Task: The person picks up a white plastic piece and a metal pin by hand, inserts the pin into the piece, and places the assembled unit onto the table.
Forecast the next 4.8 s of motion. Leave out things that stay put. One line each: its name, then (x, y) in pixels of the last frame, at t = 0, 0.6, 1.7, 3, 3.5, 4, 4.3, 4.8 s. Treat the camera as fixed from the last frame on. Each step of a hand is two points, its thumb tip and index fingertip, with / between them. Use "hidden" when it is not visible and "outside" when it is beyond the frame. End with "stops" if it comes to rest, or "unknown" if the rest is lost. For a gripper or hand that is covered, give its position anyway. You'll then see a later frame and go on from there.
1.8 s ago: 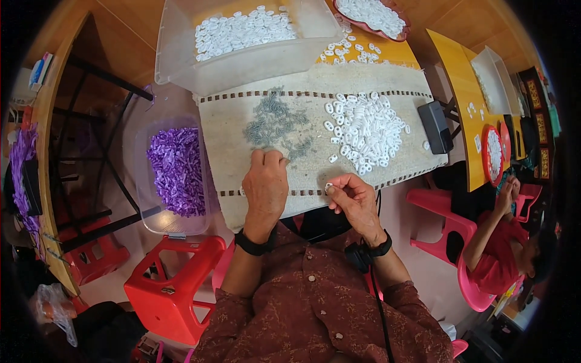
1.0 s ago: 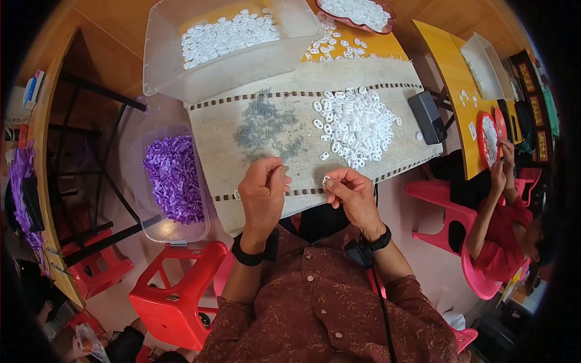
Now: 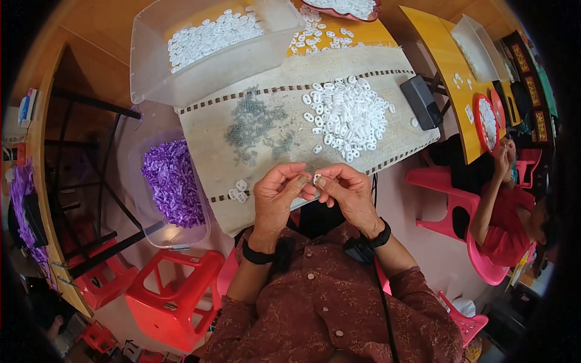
white oval plastic piece: (317, 179) (316, 180) (319, 177) (319, 175) (322, 176) (321, 174) (322, 172) (330, 169)
small metal pin: (308, 176) (310, 178) (315, 179) (315, 175) (317, 176) (317, 175) (318, 173) (323, 171)
left hand: (302, 178)/(303, 166) (305, 180)/(306, 169) (309, 178)/(310, 174) (309, 176)/(313, 176) (311, 176)/(314, 178) (313, 176)/(316, 177) (310, 175)/(315, 174) (307, 174)/(313, 171)
right hand: (322, 180)/(316, 176) (322, 181)/(317, 177) (325, 180)/(319, 175) (327, 178)/(320, 172) (326, 178)/(322, 175) (327, 177)/(321, 173) (328, 175)/(322, 170) (332, 173)/(329, 171)

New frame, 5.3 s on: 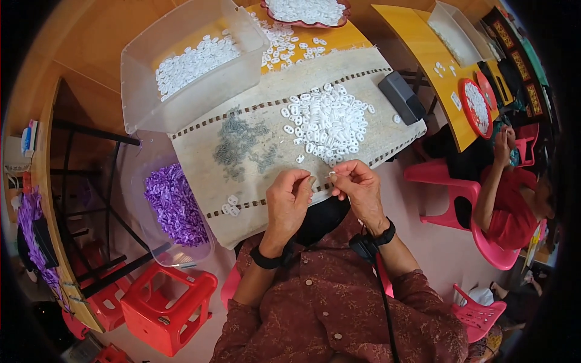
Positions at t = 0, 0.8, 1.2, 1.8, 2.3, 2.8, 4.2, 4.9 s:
white oval plastic piece: (332, 173) (348, 165) (338, 170) (327, 175) (318, 179) (311, 179) stops
white oval plastic piece: (300, 159) (312, 164) (318, 167) (305, 174) (299, 179) (297, 180) (304, 182) (304, 182)
small metal pin: (327, 176) hidden hidden (320, 177) (313, 181) hidden hidden hidden
left hand: (309, 179)/(308, 176) (326, 172)/(325, 162) (314, 174)/(316, 161) (302, 181)/(307, 165) (297, 186)/(300, 168) (296, 186)/(300, 170) (306, 191)/(307, 175) (306, 190)/(307, 176)
right hand: (333, 178)/(335, 172) (348, 169)/(352, 161) (340, 172)/(343, 165) (329, 179)/(327, 170) (320, 183)/(319, 175) (315, 182)/(313, 175) (315, 184)/(313, 179) (315, 182)/(314, 180)

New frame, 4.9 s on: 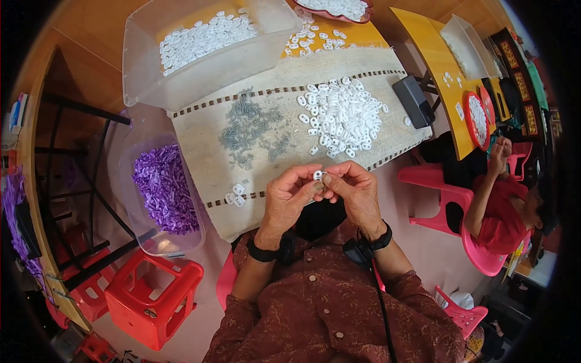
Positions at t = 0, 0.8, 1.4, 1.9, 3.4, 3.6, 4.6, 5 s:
right hand: (329, 176)/(327, 173) (329, 178)/(326, 178) (328, 181)/(326, 180) (330, 184)/(328, 183) (328, 179)/(323, 180) (327, 180)/(323, 182) (330, 183)/(328, 184) (347, 172)/(343, 173)

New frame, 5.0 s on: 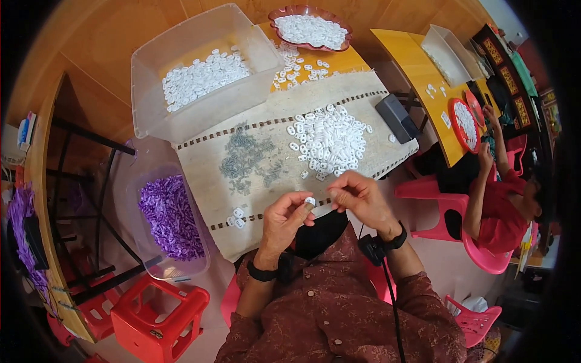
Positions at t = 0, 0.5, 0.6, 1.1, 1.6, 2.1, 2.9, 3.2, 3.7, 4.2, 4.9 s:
white oval plastic piece: (311, 201) (311, 203) (310, 202) (276, 170) hidden hidden hidden hidden hidden hidden hidden
white oval plastic piece: (310, 201) (310, 202) (309, 201) (275, 169) hidden hidden hidden hidden hidden hidden hidden
white oval plastic piece: (304, 174) (304, 174) (304, 174) (304, 174) (304, 174) (301, 177) (306, 183) (308, 186) (311, 191) stops
left hand: (308, 206)/(311, 196) (309, 206)/(311, 195) (309, 206)/(310, 196) (274, 172)/(272, 164) (209, 127)/(206, 119) (264, 190)/(262, 186) (255, 189)/(255, 182) (255, 185)/(260, 176) (258, 182)/(257, 177) (257, 184)/(252, 176) (254, 181)/(254, 177)
right hand: (334, 191)/(331, 192) (364, 166)/(361, 167) (370, 157)/(367, 158) (321, 202)/(320, 201) (333, 193)/(332, 192) (309, 183)/(304, 173) (311, 183)/(306, 184) (311, 188)/(306, 186) (313, 194)/(309, 190) stops

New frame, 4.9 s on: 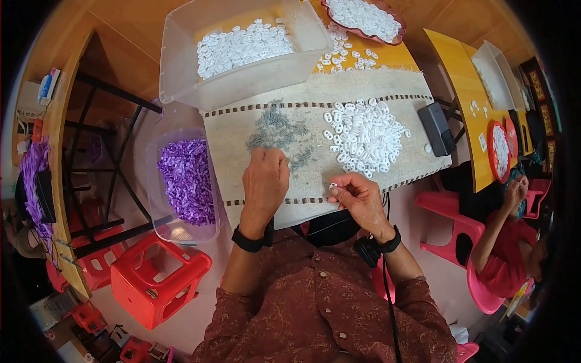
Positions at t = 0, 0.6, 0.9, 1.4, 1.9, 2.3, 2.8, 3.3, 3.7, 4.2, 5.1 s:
left hand: (280, 162)/(280, 159) (312, 180)/(315, 173) (314, 184)/(315, 173) (313, 186)/(316, 177) (312, 186)/(314, 180) (286, 177)/(287, 172) (282, 172)/(287, 165) (290, 180)/(294, 173) (291, 188)/(297, 178) (288, 184)/(292, 179) (294, 182)/(295, 178)
right hand: (336, 190)/(333, 185) (340, 186)/(336, 178) (329, 191)/(325, 184) (325, 193)/(324, 190) (323, 194)/(324, 193) (325, 191)/(326, 189) (322, 185)/(320, 174) (327, 191)/(327, 180) (329, 192)/(330, 184) (332, 193)/(330, 189) (334, 193)/(333, 189)

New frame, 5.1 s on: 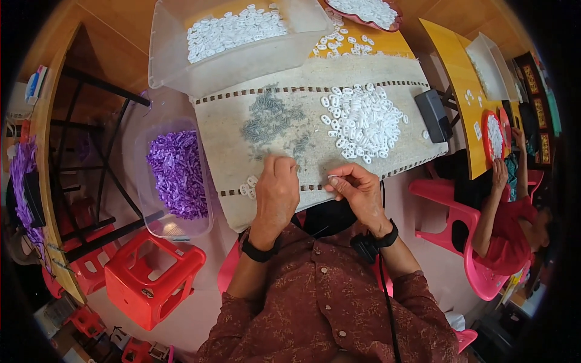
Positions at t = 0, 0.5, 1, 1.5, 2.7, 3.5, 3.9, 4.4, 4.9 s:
left hand: (292, 169)/(293, 165) (311, 179)/(313, 174) (311, 179)/(312, 172) (312, 181)/(315, 174) (318, 182)/(320, 178) stops

